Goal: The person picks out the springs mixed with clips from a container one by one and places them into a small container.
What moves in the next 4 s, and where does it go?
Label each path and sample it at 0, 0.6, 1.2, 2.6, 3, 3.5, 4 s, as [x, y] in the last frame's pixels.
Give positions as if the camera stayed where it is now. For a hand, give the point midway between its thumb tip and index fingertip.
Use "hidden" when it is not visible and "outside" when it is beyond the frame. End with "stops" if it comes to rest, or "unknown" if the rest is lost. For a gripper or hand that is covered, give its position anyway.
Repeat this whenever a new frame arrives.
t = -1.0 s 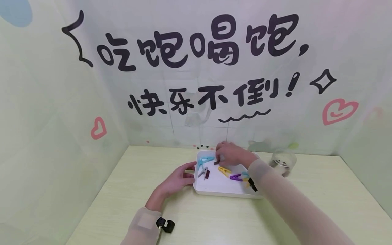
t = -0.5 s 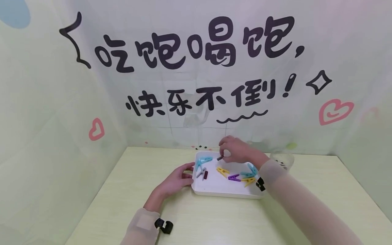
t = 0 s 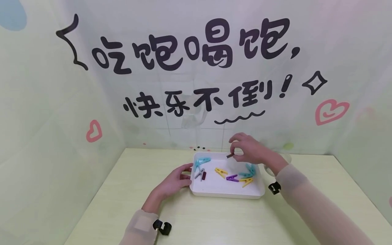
brown spring: [230, 156] [250, 154] [271, 155] hidden hidden hidden hidden
right hand: [227, 156] [248, 155] [269, 157] [251, 149] [236, 149] [216, 158] [203, 171]

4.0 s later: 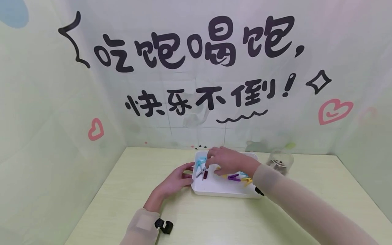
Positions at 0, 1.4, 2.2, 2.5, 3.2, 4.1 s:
dark red spring: [206, 175] [216, 172] [232, 164] [241, 160] [276, 152] hidden
right hand: [205, 171] [211, 174] [228, 166] [237, 161] [272, 155] [274, 154]

